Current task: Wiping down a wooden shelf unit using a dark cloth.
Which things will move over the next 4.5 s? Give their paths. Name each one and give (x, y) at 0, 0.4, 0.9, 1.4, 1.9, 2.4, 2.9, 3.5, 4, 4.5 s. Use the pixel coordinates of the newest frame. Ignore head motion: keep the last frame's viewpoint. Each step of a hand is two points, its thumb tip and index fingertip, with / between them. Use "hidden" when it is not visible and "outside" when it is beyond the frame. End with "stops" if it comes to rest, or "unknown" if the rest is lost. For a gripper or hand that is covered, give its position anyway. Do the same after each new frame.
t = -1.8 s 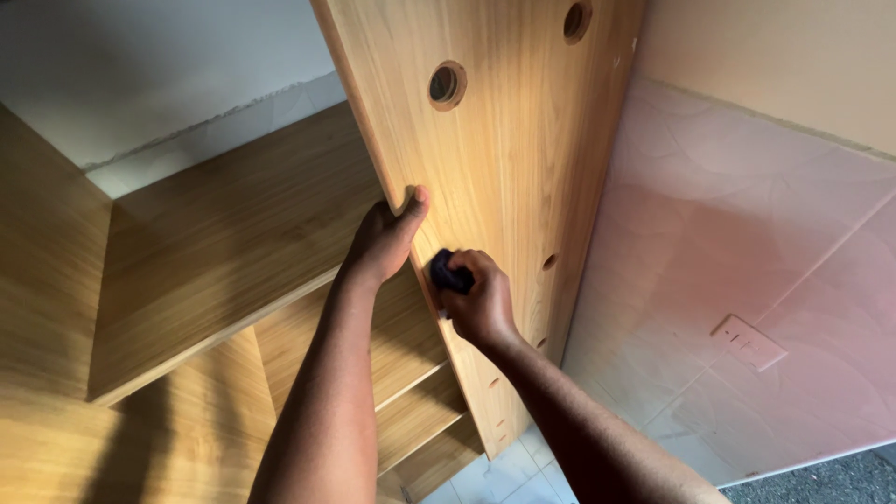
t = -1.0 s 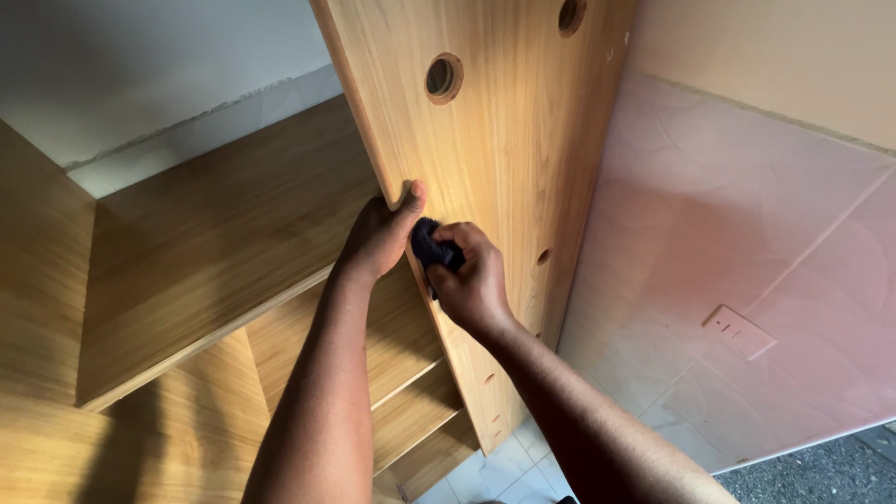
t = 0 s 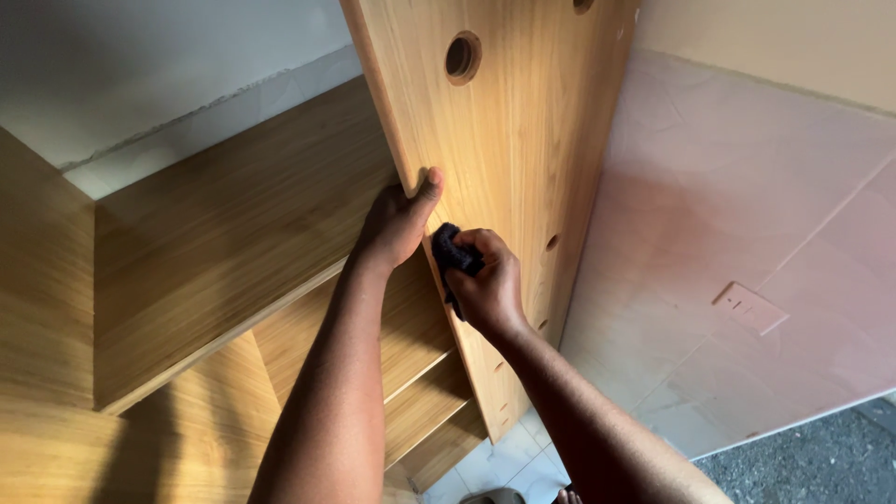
dark cloth: (454, 258) (460, 263) (473, 250) (470, 243) (471, 246) (465, 246) (470, 244) (456, 249) (465, 241) (457, 252)
left hand: (436, 173)/(432, 204) (436, 169)/(424, 208) (460, 183)/(447, 197) (461, 186)/(445, 211) (464, 187)/(447, 198) (463, 188)/(440, 223) (466, 187)/(449, 202) (462, 183)/(447, 205) (461, 183)/(441, 217) (462, 182)/(445, 214)
right hand: (458, 268)/(462, 242) (460, 270)/(467, 250) (475, 262)/(477, 240) (473, 258)/(476, 233) (472, 260)/(478, 239) (458, 258)/(472, 237) (468, 259)/(476, 236) (448, 264)/(458, 241) (464, 259)/(469, 234) (454, 268)/(459, 245)

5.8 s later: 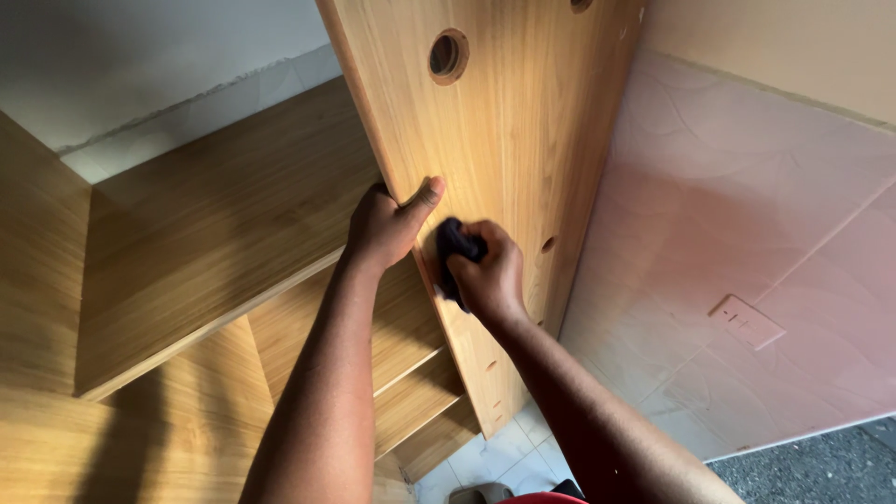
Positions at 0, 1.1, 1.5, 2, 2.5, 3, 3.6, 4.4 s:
dark cloth: (456, 251) (451, 243) (463, 260) (485, 259) (487, 266) (490, 264) (457, 265) (448, 291)
left hand: (440, 183)/(428, 205) (439, 181)/(427, 208) (441, 182)/(423, 220) (444, 181)/(430, 197) (449, 186)/(435, 180) (453, 185)/(437, 175) (447, 186)/(435, 187) (444, 185)/(432, 188)
right hand: (459, 262)/(462, 239) (448, 264)/(455, 238) (464, 267)/(468, 248) (483, 264)/(487, 247) (503, 257)/(505, 239) (498, 261)/(504, 243) (464, 262)/(471, 244) (462, 280)/(458, 279)

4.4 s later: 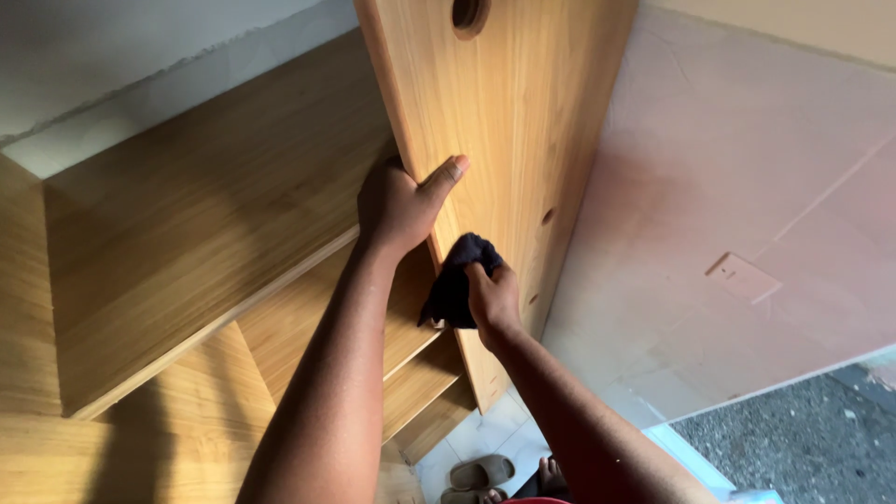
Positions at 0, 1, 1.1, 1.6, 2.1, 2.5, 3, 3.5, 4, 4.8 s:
dark cloth: (458, 279) (480, 260) (477, 245) (479, 244) (478, 241) (497, 233) (496, 231) (496, 232) (494, 230) (493, 248)
right hand: (472, 266)/(466, 265) (490, 248)/(489, 245) (487, 235)/(486, 223) (478, 247)/(492, 228) (480, 244)/(489, 228) (499, 233)/(509, 218) (501, 236)/(513, 219) (497, 237)/(511, 222) (496, 240)/(508, 221) (491, 256)/(503, 241)

